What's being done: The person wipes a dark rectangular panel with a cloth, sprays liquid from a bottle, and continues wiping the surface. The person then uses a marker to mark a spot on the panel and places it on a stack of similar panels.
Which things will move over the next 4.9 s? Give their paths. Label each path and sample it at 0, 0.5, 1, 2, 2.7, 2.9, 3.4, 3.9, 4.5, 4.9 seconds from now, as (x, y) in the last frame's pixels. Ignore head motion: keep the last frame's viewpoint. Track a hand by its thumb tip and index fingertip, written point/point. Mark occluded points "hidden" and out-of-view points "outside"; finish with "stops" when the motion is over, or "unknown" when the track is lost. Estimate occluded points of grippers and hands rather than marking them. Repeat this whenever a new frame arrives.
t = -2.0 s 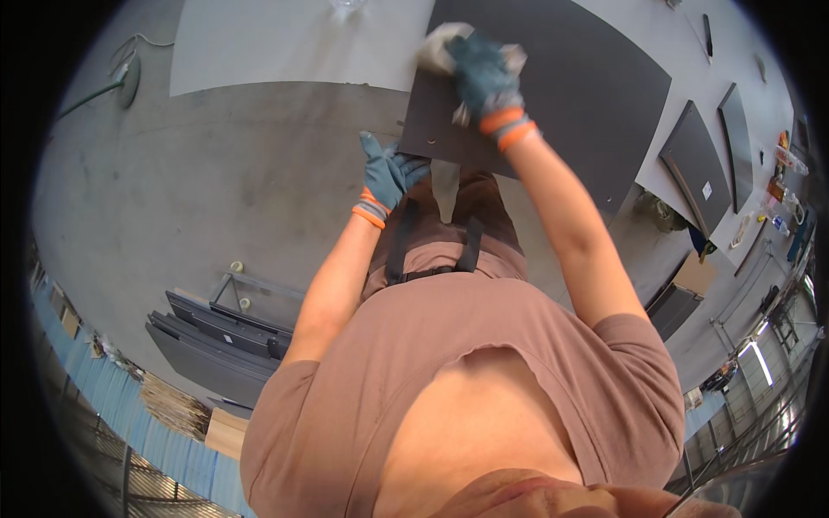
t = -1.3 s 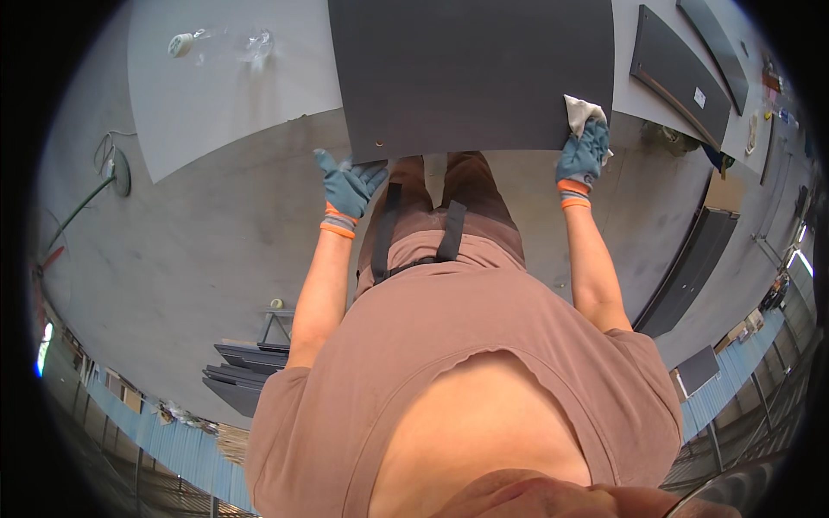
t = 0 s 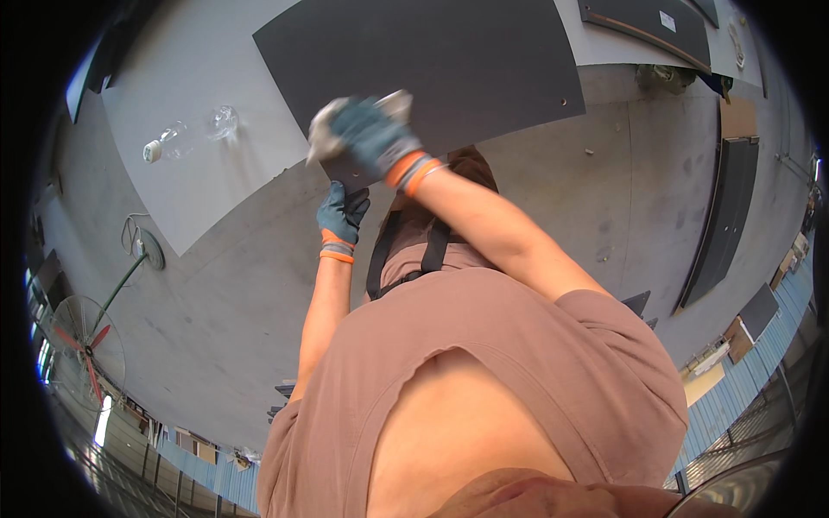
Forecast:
white cloth: (345, 122) (429, 77) (442, 85) (559, 85) (532, 59) (527, 63) (566, 59) (381, 74) (515, 73) (526, 33)
clear plastic bottle with white cap: (193, 135) (193, 135) (193, 135) (290, 82) (477, 117) (474, 120) (431, 92) (197, 120) (203, 132) (203, 132)
left hand: (334, 182)/(346, 179) (338, 179)/(349, 177) (340, 175)/(345, 175) (306, 89)/(297, 73) (500, 115)/(483, 122) (497, 116)/(480, 124) (443, 114)/(425, 90) (215, 102)/(194, 108) (298, 118)/(266, 121) (415, 126)/(398, 103)
right hand: (359, 140)/(340, 121) (433, 99)/(437, 72) (449, 66)/(432, 57) (567, 79)/(561, 74) (544, 77)/(528, 65) (541, 78)/(520, 69) (573, 56)/(567, 48) (408, 79)/(400, 53) (522, 87)/(525, 67) (534, 53)/(534, 38)

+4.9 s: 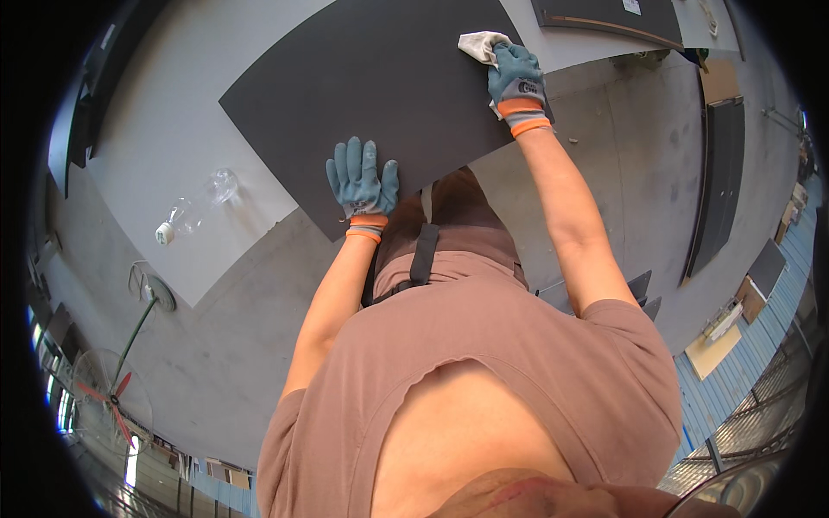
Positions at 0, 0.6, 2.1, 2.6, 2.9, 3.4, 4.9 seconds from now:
white cloth: (483, 49) (480, 83) (516, 54) (514, 52) (512, 52) (511, 50) (374, 104)
left hand: (392, 165)/(372, 145) (390, 164)/(369, 144) (391, 163)/(371, 145) (390, 163)/(370, 143) (390, 162)/(371, 143) (388, 163)/(369, 143) (364, 164)/(352, 160)
right hand: (494, 68)/(492, 53) (493, 93)/(491, 80) (497, 67)/(533, 50) (494, 64)/(533, 44) (492, 63)/(535, 45) (491, 62)/(532, 46) (403, 113)/(391, 96)

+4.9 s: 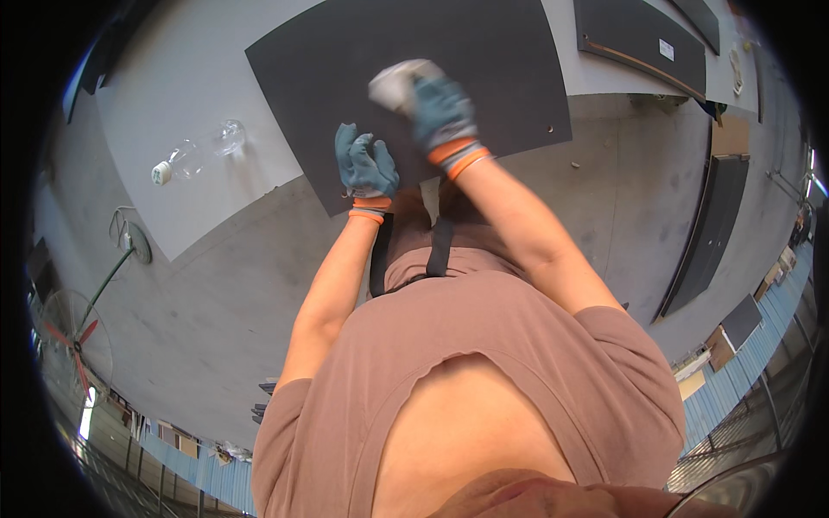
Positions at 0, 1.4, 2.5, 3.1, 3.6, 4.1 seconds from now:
white cloth: (402, 85) (536, 14) (288, 95) outside (544, 84) (547, 112)
left hand: (379, 143)/(368, 136) (341, 149)/(319, 144) (329, 146)/(300, 146) (425, 59)/(391, 37) (426, 57)/(393, 32) (425, 47)/(388, 23)
right hand: (428, 100)/(421, 82) (527, 30)/(528, 16) (308, 85)/(305, 79) (500, 1)/outside (548, 99)/(550, 79) (537, 129)/(542, 116)

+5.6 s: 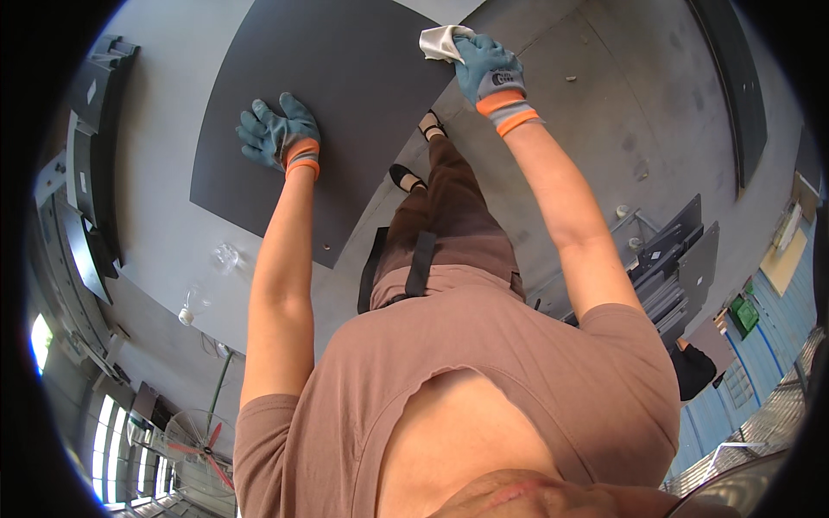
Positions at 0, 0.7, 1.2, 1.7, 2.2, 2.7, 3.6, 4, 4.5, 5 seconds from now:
white cloth: (444, 44) (524, 75) (360, 110) (287, 184) (321, 105) (330, 92) (293, 30) (298, 227) (248, 192) (279, 236)
left hand: (290, 96)/(256, 103) (290, 98)/(257, 105) (266, 118)/(245, 116) (329, 240)/(332, 243) (331, 240)/(334, 242) (327, 239)/(331, 243) (331, 239)/(337, 242) (332, 238)/(337, 236) (308, 259)/(337, 230) (314, 257)/(340, 231)
right hand: (461, 59)/(458, 40) (532, 60)/(529, 60) (314, 118)/(297, 103) (301, 162)/(286, 149) (335, 104)/(328, 84) (348, 95)/(337, 71) (294, 72)/(295, 46) (311, 222)/(283, 222) (261, 174)/(236, 164) (294, 237)/(265, 242)

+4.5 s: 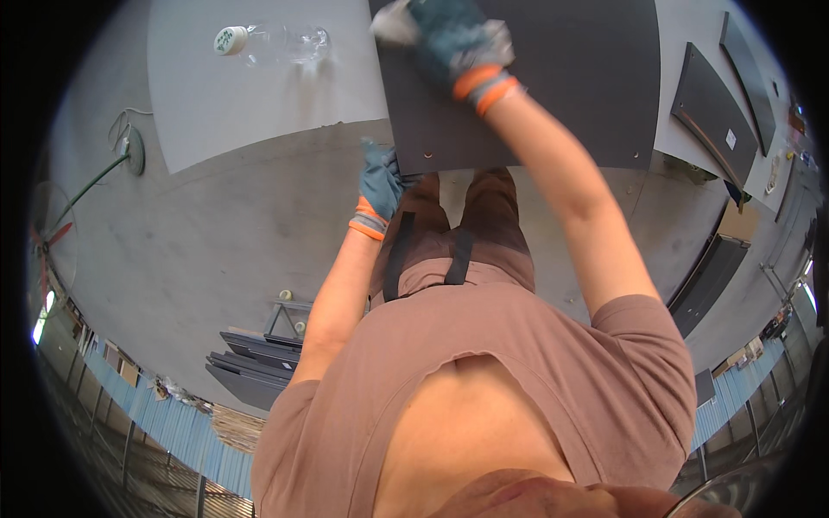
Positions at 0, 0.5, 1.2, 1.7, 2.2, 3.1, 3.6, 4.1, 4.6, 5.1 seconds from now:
white cloth: (412, 26) (390, 91) (418, 8) (482, 59) (522, 96) (464, 120) (473, 128) (475, 112) (522, 87) (406, 91)
left hand: (370, 135)/(412, 140) (376, 140)/(410, 142) (407, 151)/(410, 143) (384, 135)/(408, 140) (394, 132)/(404, 132) (395, 136)/(403, 135) (399, 135)/(407, 135) (398, 135)/(407, 135) (396, 133)/(404, 132) (388, 134)/(397, 135)
right hand: (445, 32)/outside (399, 108)/(373, 79) (424, 35)/(415, 2) (497, 85)/(508, 56) (525, 118)/(536, 103) (484, 128)/(481, 118) (490, 138)/(489, 129) (496, 124)/(497, 115) (539, 103)/(541, 97) (449, 96)/(448, 81)

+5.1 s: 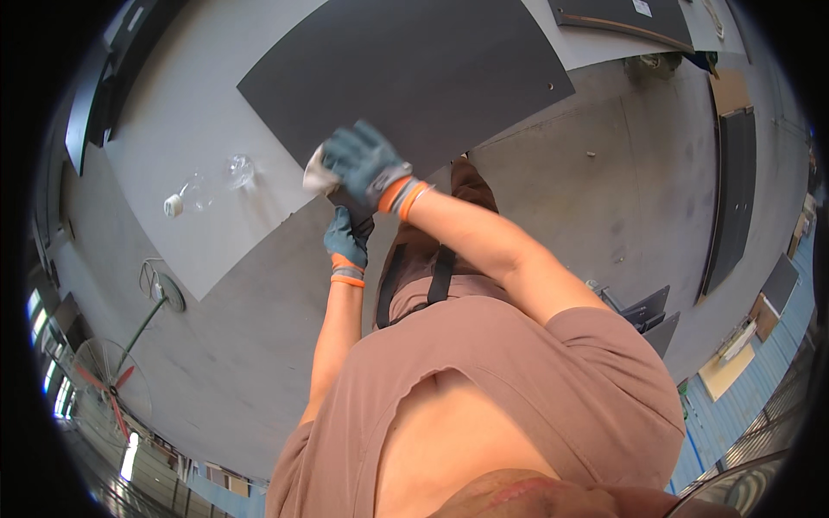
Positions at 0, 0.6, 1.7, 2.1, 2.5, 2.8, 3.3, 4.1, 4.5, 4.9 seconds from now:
white cloth: (324, 168) (383, 108) (435, 116) (435, 116) (435, 116) (435, 116) (435, 116) (435, 116) (435, 116) (484, 87)
left hand: (340, 205)/(350, 201) (333, 207)/(332, 208) (338, 69)/(327, 67) stops
right hand: (351, 154)/(343, 143) (400, 116)/(396, 92) (519, 43)/(534, 44) (517, 43)/(533, 44) (520, 55)/(531, 54) (518, 44)/(535, 46) (519, 54)/(530, 53) (517, 54)/(527, 51) (508, 38)/(517, 40) (442, 92)/(429, 78)

